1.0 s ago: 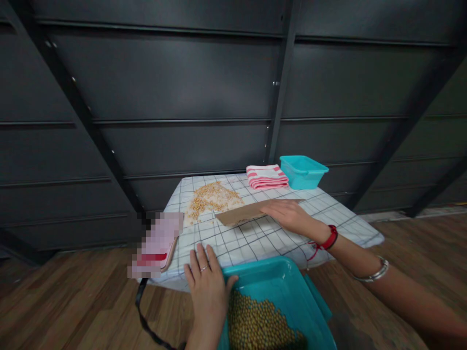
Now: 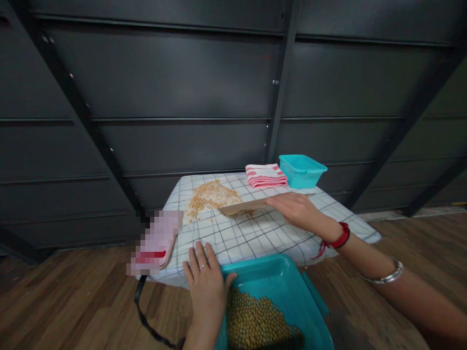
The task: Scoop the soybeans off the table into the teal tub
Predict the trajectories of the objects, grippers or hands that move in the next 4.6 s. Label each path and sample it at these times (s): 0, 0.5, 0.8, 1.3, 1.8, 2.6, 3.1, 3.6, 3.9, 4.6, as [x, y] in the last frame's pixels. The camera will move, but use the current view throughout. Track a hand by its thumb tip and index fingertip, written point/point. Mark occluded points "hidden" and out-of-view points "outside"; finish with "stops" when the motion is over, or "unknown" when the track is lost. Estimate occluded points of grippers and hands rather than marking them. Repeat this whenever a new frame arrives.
brown cardboard sheet: [261, 203] [258, 211] [258, 208] [260, 213] [263, 217] [259, 217] [264, 222] [263, 221] [265, 222] [266, 215]
right hand: [278, 204]/[263, 204] [276, 210]/[258, 210] [270, 208]/[256, 208] [278, 212]/[263, 212] [280, 216]/[266, 216] [276, 216]/[263, 215] [280, 222]/[267, 222] [276, 222]/[265, 222] [282, 222]/[268, 223] [281, 218]/[268, 217]

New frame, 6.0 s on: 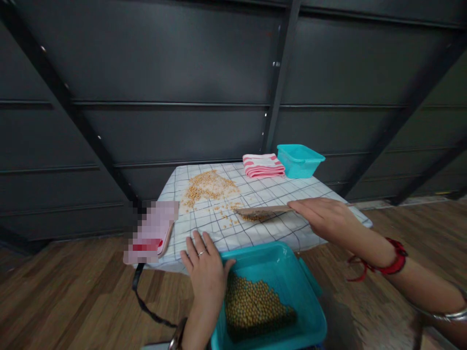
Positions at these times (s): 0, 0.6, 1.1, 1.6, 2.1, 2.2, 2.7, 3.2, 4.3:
brown cardboard sheet: [285, 209] [287, 210] [289, 224] [287, 217] [286, 233] [286, 235] [292, 250] [293, 256] [262, 204]
right hand: [312, 210]/[288, 210] [316, 211]/[292, 211] [314, 223]/[294, 225] [311, 216]/[290, 216] [307, 235]/[300, 238] [309, 239]/[297, 237] [320, 259]/[302, 252] [326, 268]/[302, 257] [277, 202]/[262, 201]

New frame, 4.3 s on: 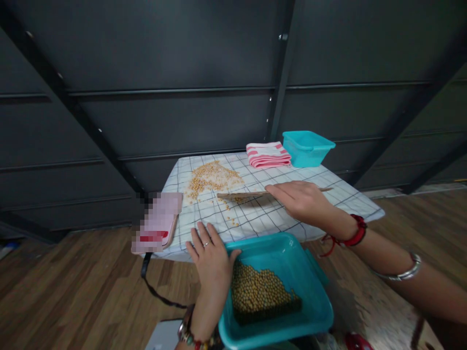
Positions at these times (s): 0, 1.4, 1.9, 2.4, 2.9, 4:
brown cardboard sheet: [267, 194] [264, 198] [264, 206] [261, 203] [264, 209] [257, 207]
right hand: [283, 192]/[268, 191] [277, 200]/[265, 199] [277, 209]/[265, 210] [275, 204]/[261, 204] [278, 211]/[266, 213] [268, 209]/[257, 209]

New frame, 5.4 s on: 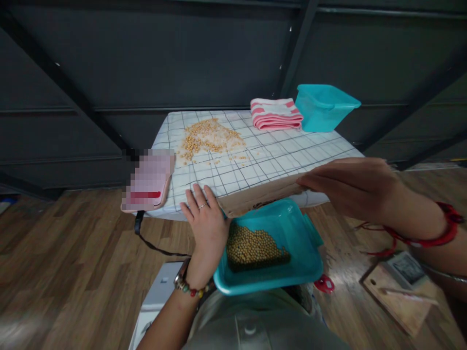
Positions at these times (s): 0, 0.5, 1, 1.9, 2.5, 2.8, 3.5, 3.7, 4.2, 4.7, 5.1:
brown cardboard sheet: [285, 189] [294, 202] [289, 172] [284, 131] [258, 131] [265, 134] [245, 135] [254, 137] [240, 140] [253, 145] [257, 149]
right hand: [317, 189]/[295, 189] [334, 206]/[312, 195] unknown

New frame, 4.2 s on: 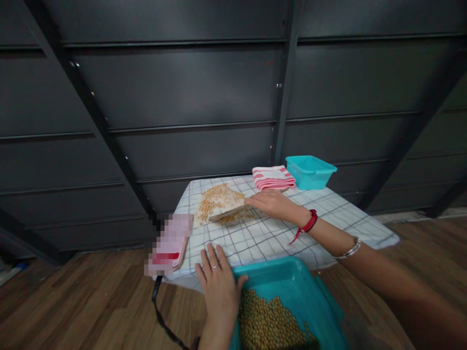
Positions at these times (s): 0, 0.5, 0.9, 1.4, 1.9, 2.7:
brown cardboard sheet: [245, 207] [254, 212] [257, 215] [265, 220] [262, 221] [268, 225]
right hand: [255, 202]/[244, 203] [267, 206]/[255, 209] [273, 210]/[260, 214] [284, 216]/[267, 220] [280, 217]/[266, 220] [285, 219]/[272, 222]

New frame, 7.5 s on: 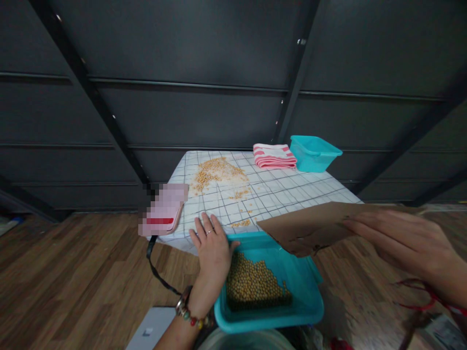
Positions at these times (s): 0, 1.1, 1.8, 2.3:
brown cardboard sheet: [328, 226] [299, 200] [323, 216] [302, 193]
right hand: [375, 232]/[348, 229] [327, 198]/[302, 197] [357, 221]/[331, 217] [331, 192]/[309, 192]

